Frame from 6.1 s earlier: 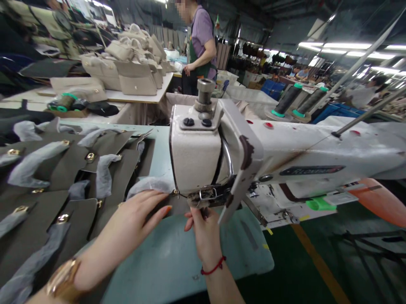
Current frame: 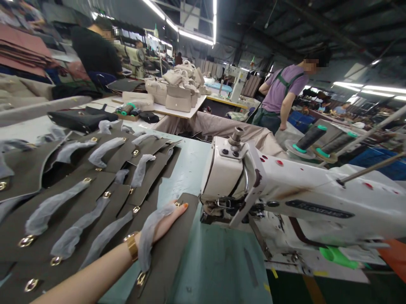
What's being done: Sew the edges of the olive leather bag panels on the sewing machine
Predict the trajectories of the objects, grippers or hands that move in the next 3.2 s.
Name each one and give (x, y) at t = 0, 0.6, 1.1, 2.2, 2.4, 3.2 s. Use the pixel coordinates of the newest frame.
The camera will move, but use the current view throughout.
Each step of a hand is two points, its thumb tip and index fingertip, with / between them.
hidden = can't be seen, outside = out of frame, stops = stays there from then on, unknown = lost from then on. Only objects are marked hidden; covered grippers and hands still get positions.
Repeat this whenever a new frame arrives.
olive leather panel with wrapped handle: (105, 239) (105, 239) (146, 275) (157, 291) (165, 290) outside

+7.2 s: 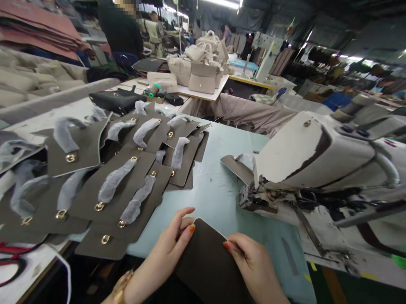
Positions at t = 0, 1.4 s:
left hand: (192, 225)/(194, 212) (192, 226)/(200, 224)
right hand: (227, 241)/(227, 254) (226, 258)/(225, 262)

